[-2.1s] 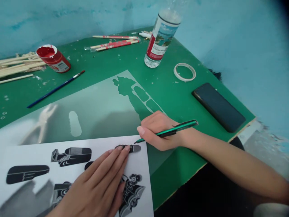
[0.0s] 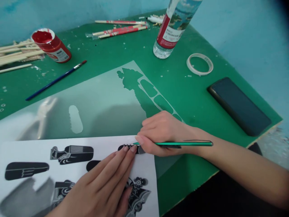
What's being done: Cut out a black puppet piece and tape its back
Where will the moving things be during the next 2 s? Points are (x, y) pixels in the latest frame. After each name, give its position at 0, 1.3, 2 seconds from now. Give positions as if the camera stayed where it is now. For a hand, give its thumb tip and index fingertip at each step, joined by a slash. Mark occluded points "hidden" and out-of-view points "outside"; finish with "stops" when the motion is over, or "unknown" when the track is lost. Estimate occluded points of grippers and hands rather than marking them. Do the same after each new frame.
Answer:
green craft knife: (174, 144) (172, 146) (166, 112)
left hand: (130, 188)/(138, 161) (129, 190)/(135, 163) outside/(146, 216)
right hand: (136, 139)/(156, 145) (131, 137)/(151, 147) (155, 95)/(158, 123)

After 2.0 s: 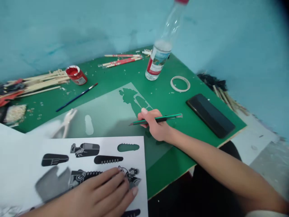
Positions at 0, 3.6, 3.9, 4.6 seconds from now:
green craft knife: (156, 120) (149, 126) stops
black paper puppet piece: hidden (97, 117) (95, 115) (112, 119)
left hand: (116, 206)/(136, 192) (93, 119)/(90, 114) (94, 119)/(89, 113) (118, 133)/(110, 124)

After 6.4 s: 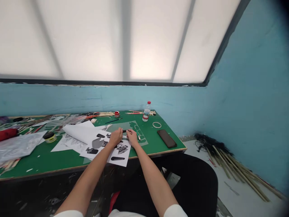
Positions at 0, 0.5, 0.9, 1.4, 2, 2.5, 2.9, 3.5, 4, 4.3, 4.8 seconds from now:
black paper puppet piece: (125, 131) (126, 130) (126, 132) (124, 132) (148, 145) (145, 144) stops
white tape roll: (157, 125) (157, 125) (157, 125) (157, 122) (169, 146) (165, 147) (163, 148) (154, 162) (155, 177) (155, 177) (147, 162)
left hand: (125, 133)/(123, 130) (126, 135)/(124, 131) (126, 135)/(124, 132) (126, 135)/(124, 132) (146, 147)/(144, 144) (145, 146)/(141, 143) (148, 148)/(145, 144) (151, 156)/(151, 161) (154, 171)/(156, 174) (153, 170)/(155, 174) (150, 174)/(154, 177)
right hand: (125, 130)/(126, 129) (127, 129)/(129, 128) (151, 126)/(153, 123) (153, 124)/(154, 121) (173, 143)/(172, 140) (168, 143)/(167, 141) (166, 142)/(165, 141) (156, 157)/(155, 152) (159, 167)/(156, 165) (168, 161)/(169, 164) (226, 154)/(228, 160)

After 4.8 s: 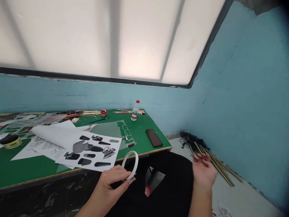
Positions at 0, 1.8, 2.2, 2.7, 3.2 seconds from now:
white tape roll: (130, 165) (126, 183) (113, 183) (102, 184) (101, 185)
left hand: (132, 178)/(137, 181) outside/(101, 200) (110, 194)/(119, 192) (108, 196)/(118, 188) (109, 195)/(117, 184)
right hand: (205, 151)/(206, 156) (133, 179)/(132, 176) (120, 177)/(116, 170) (121, 184)/(115, 181) (121, 182)/(116, 182)

